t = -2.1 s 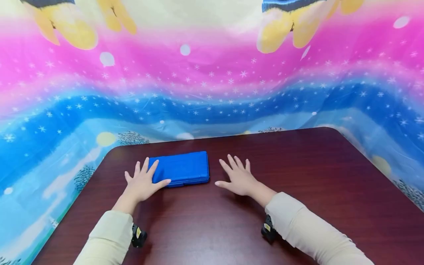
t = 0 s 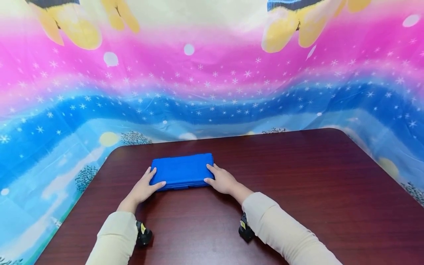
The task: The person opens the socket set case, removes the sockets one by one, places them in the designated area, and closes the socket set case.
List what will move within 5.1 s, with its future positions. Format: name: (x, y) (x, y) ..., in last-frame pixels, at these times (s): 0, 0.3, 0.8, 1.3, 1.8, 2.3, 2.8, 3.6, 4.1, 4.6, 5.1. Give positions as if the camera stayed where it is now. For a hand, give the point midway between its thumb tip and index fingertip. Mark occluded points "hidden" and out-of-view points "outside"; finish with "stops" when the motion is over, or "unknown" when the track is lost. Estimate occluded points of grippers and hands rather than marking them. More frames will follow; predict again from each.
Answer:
blue plastic socket set case: (183, 172) (185, 174) (190, 176) (201, 180) (215, 182) (226, 184) stops
left hand: (161, 175) (163, 177) (168, 181) (180, 184) (193, 186) (203, 191) stops
right hand: (207, 172) (211, 173) (217, 175) (231, 179) (247, 181) (259, 183) (264, 185) (244, 205) (243, 209) (241, 207) (240, 206)

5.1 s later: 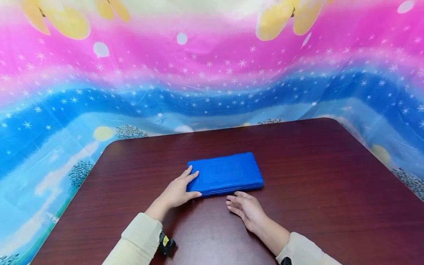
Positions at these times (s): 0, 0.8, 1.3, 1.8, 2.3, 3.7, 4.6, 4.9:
blue plastic socket set case: (224, 175) (223, 174) (223, 175) (222, 174) (222, 175) (222, 183) stops
right hand: (236, 197) (233, 192) (228, 191) (228, 190) (227, 196) (256, 181) (254, 168) (255, 164)

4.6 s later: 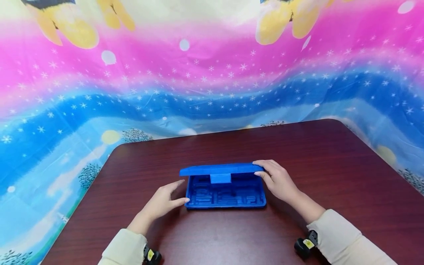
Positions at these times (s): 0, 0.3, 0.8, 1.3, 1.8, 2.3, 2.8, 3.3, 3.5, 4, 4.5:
left hand: (188, 190) (196, 196) (199, 201) (200, 204) (200, 209) (198, 211) (197, 214) stops
right hand: (256, 169) (256, 165) (257, 156) (256, 148) (257, 143) (255, 147) (253, 156) (252, 159) stops

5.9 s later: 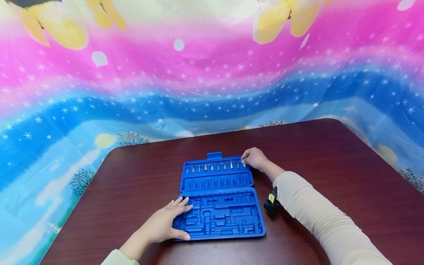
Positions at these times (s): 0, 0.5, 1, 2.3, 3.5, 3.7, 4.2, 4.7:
silver bit socket: (244, 163) (243, 161) (249, 160) (266, 175) stops
right hand: (244, 161) (245, 157) (251, 155) (267, 169) (267, 168) (266, 166) (255, 165) (244, 161)

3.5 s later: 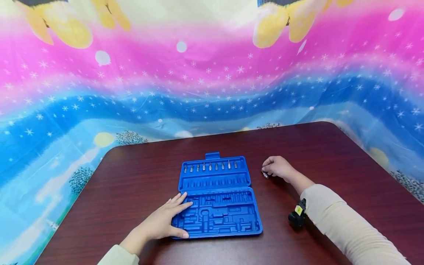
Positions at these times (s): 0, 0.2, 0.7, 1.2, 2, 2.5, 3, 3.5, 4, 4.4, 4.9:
silver bit socket: (236, 165) (236, 165) (236, 165) (236, 165) (235, 165) (236, 166) (236, 165) (240, 161) (258, 162) (269, 166) (272, 172)
right hand: (265, 168) (264, 165) (253, 165) (243, 161) (236, 161) (237, 161) (237, 161) (244, 156) (261, 157) (271, 161) (273, 167)

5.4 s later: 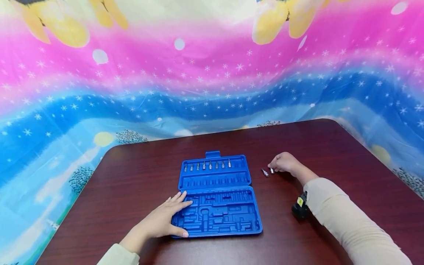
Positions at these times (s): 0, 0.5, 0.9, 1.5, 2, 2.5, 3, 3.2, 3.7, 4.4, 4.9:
right hand: (272, 167) (274, 169) (274, 168) (272, 162) (259, 159) (246, 159) (234, 159) (232, 160) (230, 160) (229, 161) (237, 152)

